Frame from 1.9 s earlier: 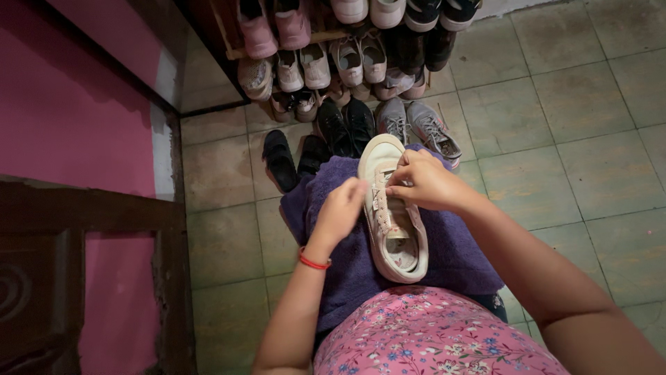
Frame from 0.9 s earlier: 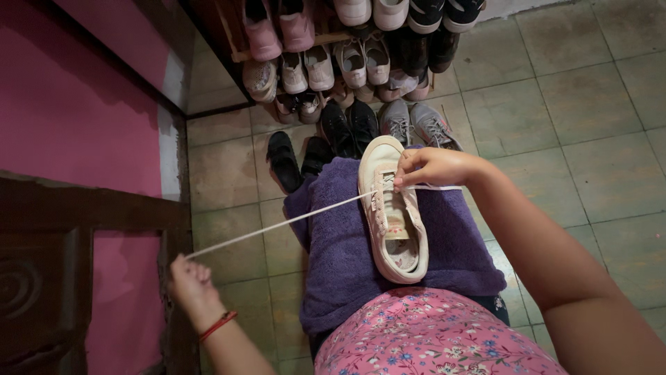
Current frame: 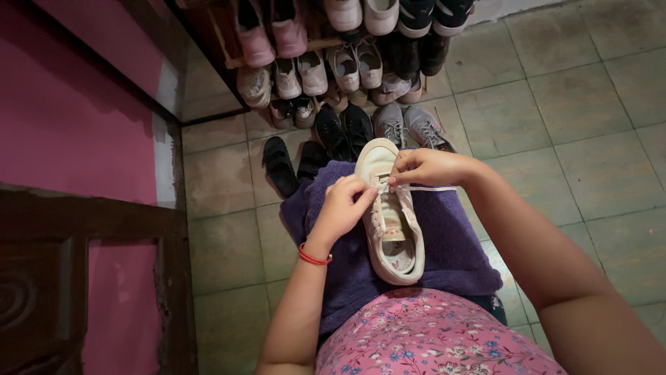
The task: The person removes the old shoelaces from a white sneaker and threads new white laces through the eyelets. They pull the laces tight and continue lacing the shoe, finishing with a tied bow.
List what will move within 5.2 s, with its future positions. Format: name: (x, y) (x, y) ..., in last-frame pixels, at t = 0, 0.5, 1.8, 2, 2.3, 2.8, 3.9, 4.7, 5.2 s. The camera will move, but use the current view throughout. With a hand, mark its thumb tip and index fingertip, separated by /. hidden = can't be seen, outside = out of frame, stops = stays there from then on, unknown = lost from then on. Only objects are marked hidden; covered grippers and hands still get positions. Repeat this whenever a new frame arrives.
white shoelace: (383, 186) (370, 195) (366, 197) (358, 201) (354, 204) (379, 189) (387, 184) (388, 192) (387, 193)
left hand: (377, 191)/(368, 196) (314, 226)/(308, 238) (241, 276)/(277, 280) (109, 319)/(141, 304) (76, 305)/(87, 281) (351, 207)/(347, 158) (387, 209)/(393, 191) (392, 201)/(388, 199) (395, 200)/(391, 199)
right hand: (392, 185)/(393, 189) (391, 181)/(389, 185) (379, 213)/(379, 207) (398, 197)/(395, 189) (397, 202)/(409, 187) (406, 207)/(410, 192) (409, 192)/(404, 190) (405, 209)/(415, 198) (412, 202)/(411, 194)

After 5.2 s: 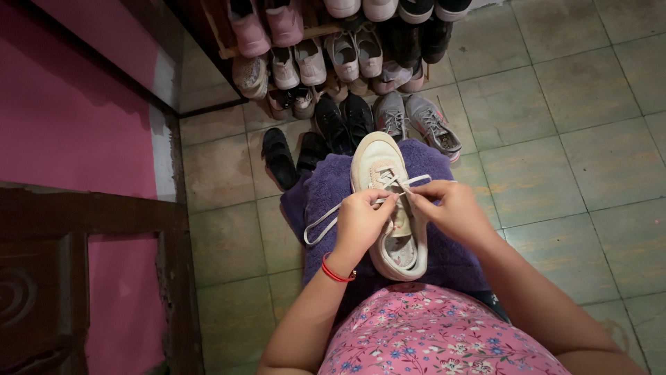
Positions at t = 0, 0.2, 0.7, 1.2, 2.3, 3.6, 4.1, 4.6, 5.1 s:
white shoelace: (388, 190) (387, 190) (387, 188) (390, 185) (410, 184) (419, 190) (416, 189) stops
left hand: (395, 197)/(392, 196) (396, 197)/(393, 196) (396, 197)/(393, 195) (398, 198)/(396, 195) (394, 192)/(392, 200) (392, 177)/(397, 186) (397, 193)/(389, 187) (414, 199)/(383, 156) (404, 205)/(366, 162)
right hand: (414, 199)/(412, 190) (416, 198)/(412, 191) (409, 200)/(409, 190) (415, 198)/(410, 191) (446, 177)/(442, 177) (452, 191)/(451, 191) (453, 197)/(460, 211) (476, 209)/(483, 223) (469, 212)/(473, 216)

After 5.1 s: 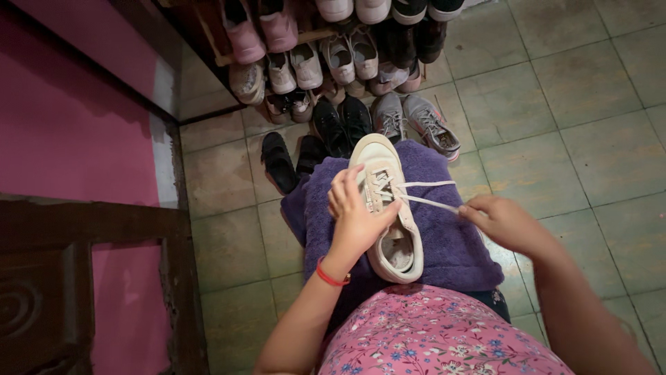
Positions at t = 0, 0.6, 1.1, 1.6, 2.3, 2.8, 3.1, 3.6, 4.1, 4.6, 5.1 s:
white shoelace: (407, 192) (393, 192) (395, 186) (409, 184) (417, 185) (405, 188) (385, 193) (378, 192) stops
left hand: (397, 207)/(358, 164) (370, 207)/(348, 173) (381, 209)/(354, 177) (381, 211)/(356, 178) (378, 211)/(352, 179) (369, 199)/(364, 190) (394, 215)/(395, 215) (379, 209)/(375, 206) (384, 214)/(363, 213) (364, 212)/(360, 217) (361, 212)/(360, 217)
right hand: (463, 211)/(467, 215) (393, 214)/(409, 184) (402, 195)/(397, 174) (507, 133)/(495, 134) outside (556, 142)/(559, 144) (404, 203)/(396, 189) (395, 210)/(385, 201) (389, 207)/(394, 201) (381, 206)/(385, 200) (380, 205)/(384, 200)

